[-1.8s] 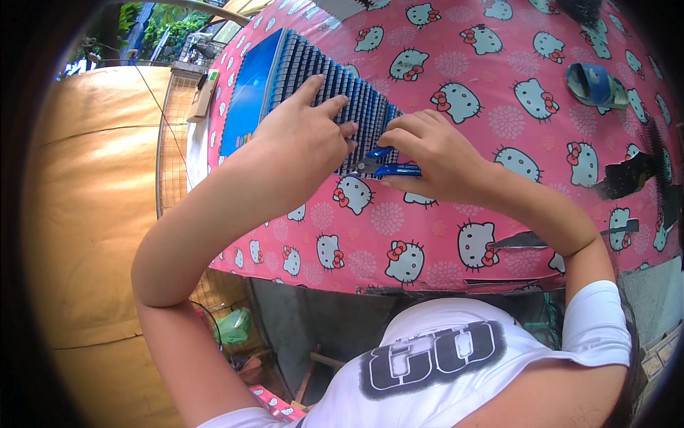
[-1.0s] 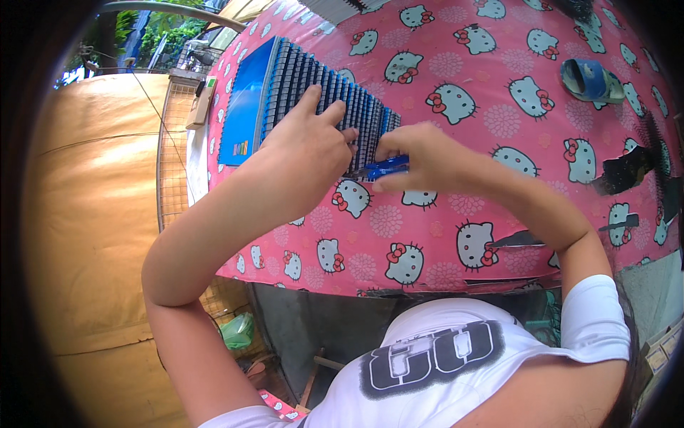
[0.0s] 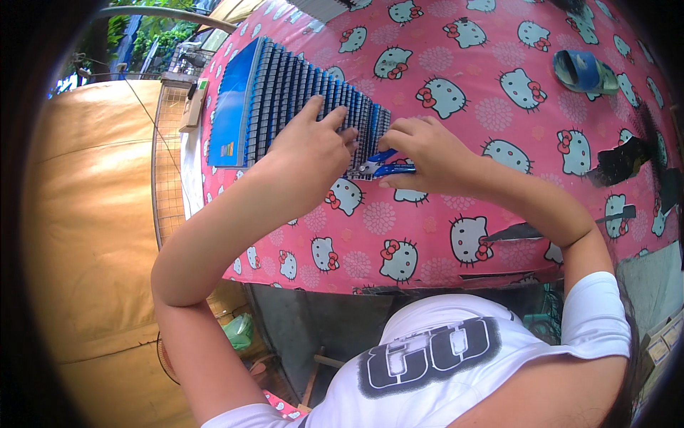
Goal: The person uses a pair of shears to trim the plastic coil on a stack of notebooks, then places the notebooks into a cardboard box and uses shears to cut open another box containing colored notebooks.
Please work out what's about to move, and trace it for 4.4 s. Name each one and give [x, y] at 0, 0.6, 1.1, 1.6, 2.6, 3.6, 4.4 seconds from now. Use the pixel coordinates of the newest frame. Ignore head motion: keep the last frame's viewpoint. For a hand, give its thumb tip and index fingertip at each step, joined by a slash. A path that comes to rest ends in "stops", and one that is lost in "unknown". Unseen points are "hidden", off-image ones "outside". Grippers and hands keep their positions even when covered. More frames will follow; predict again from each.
left hand: [320, 172]/[348, 143] [317, 166]/[353, 142] [327, 164]/[363, 140] [324, 163]/[358, 143] [334, 171]/[363, 153] [343, 169]/[362, 159] [348, 172]/[372, 157]
right hand: [385, 182]/[385, 148] [392, 181]/[390, 148] [383, 179]/[393, 170] [384, 181]/[390, 166] [393, 190]/[396, 164] [394, 185]/[391, 157] [397, 187]/[400, 167]

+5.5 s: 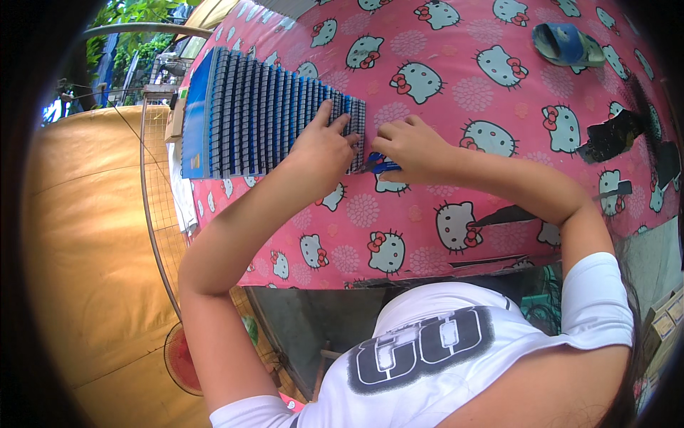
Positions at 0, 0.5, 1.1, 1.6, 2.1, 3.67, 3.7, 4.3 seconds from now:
blue-handled shears: [378, 164] [393, 163] [378, 160] [379, 158] [373, 158] [381, 160] [381, 160] [398, 156]
left hand: [323, 173]/[352, 151] [339, 175]/[360, 148] [327, 170]/[356, 145] [341, 167]/[364, 148] [338, 168]/[357, 149] [344, 165]/[358, 147] stops
right hand: [388, 176]/[381, 148] [373, 166]/[396, 162] [386, 168]/[381, 147] [382, 170]/[382, 143] [378, 170]/[389, 157] [390, 168]/[380, 146] [389, 169]/[380, 147] [380, 160]/[385, 152]

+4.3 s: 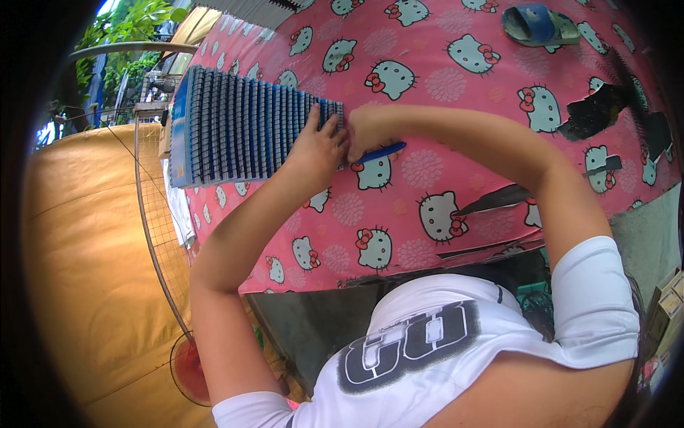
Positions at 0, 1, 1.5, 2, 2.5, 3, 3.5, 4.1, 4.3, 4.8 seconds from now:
stack of blue spiral notebooks: [251, 128] [251, 128] [262, 121] [233, 107] [229, 59] [222, 42] [210, 43] [207, 48] [203, 50] [199, 53]
blue-handled shears: [376, 154] [380, 150] [417, 142] [417, 142] [417, 142] [417, 142] [417, 142] hidden hidden hidden
left hand: [326, 165]/[341, 144] [347, 217]/[350, 183] [345, 176]/[306, 159] [327, 128]/[298, 131] [294, 87]/[270, 85] [258, 93]/[252, 90] [258, 91]/[253, 87] [262, 96]/[255, 91] [263, 97]/[256, 91] [266, 96]/[261, 92]
right hand: [360, 160]/[366, 152] [391, 162]/[396, 139] [328, 120]/[340, 119] [287, 88]/[296, 101] [295, 88]/[289, 57] [273, 66]/[276, 47] [255, 63]/[263, 42] [254, 63]/[259, 46] [251, 62]/[255, 47] [247, 64]/[252, 46]

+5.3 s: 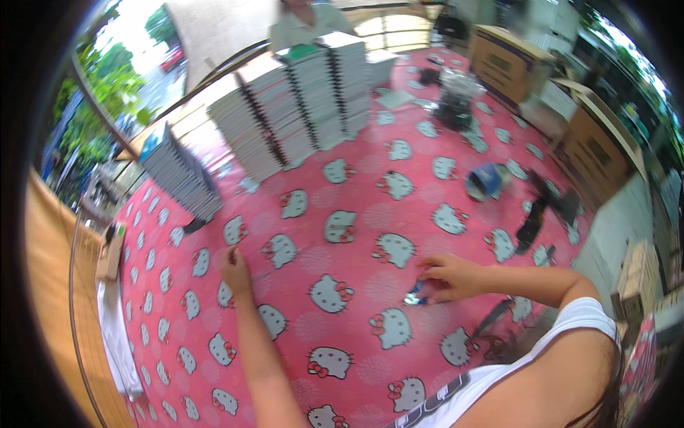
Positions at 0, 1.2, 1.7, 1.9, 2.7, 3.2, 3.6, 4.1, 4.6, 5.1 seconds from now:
blue-handled shears: [418, 292] [442, 294] [442, 294] [442, 294] [442, 294] hidden hidden hidden hidden hidden
open cardboard box: [598, 144] [601, 150] [639, 182] [638, 210] [616, 245] [627, 238] [635, 237] [668, 253] [658, 253] hidden
bunch of black plastic coils: [545, 190] [545, 190] [533, 179] [536, 192] hidden hidden hidden hidden hidden [558, 156]
left hand: [236, 249]/[235, 246] [438, 226]/[419, 216] [526, 175]/[496, 167] [515, 179]/[494, 161] [478, 161]/[463, 148] [561, 97]/[558, 87] [605, 107]/[603, 105] [615, 134]/[610, 132] [604, 187]/[599, 185] [580, 248]/[578, 253]
right hand: [432, 299]/[420, 278] [623, 172]/[624, 153] [658, 198]/[659, 199] [659, 219]/[659, 220] [630, 244]/[632, 251] [634, 233]/[635, 239] [645, 242]/[645, 247] [671, 262]/[671, 266] [649, 267]/[647, 271] [604, 171]/[603, 171]

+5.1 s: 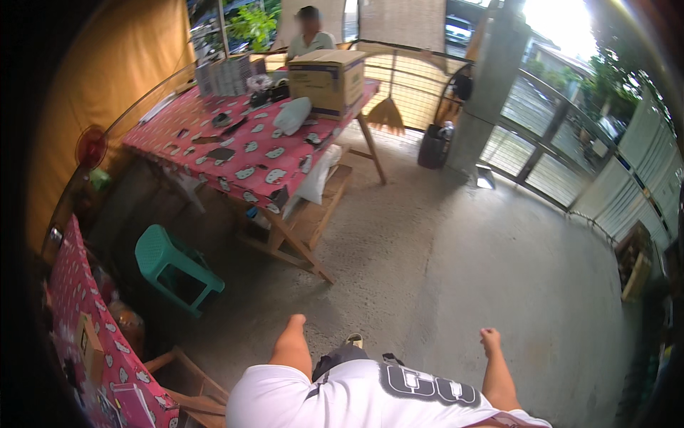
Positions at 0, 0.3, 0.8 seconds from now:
left hand: [304, 319]/[301, 322] [309, 286]/[312, 294] [328, 145]/[330, 148]
right hand: [479, 331]/[481, 332] [460, 306]/[462, 307] [460, 249]/[461, 255]

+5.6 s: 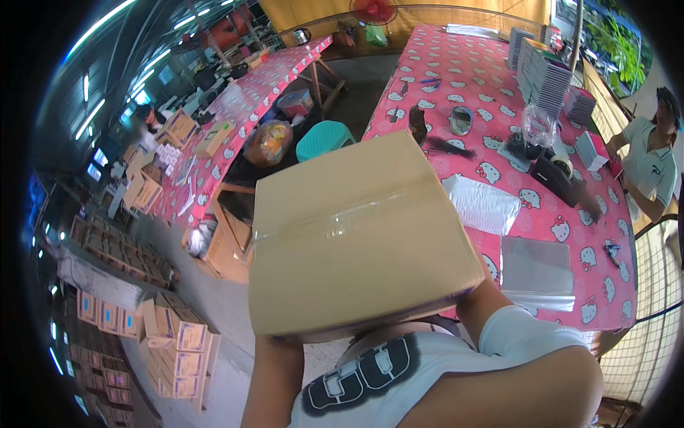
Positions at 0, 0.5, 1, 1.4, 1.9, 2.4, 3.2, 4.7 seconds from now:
taped cardboard box: hidden hidden [417, 224] [411, 236] [415, 216] [424, 216] [354, 206] [363, 190]

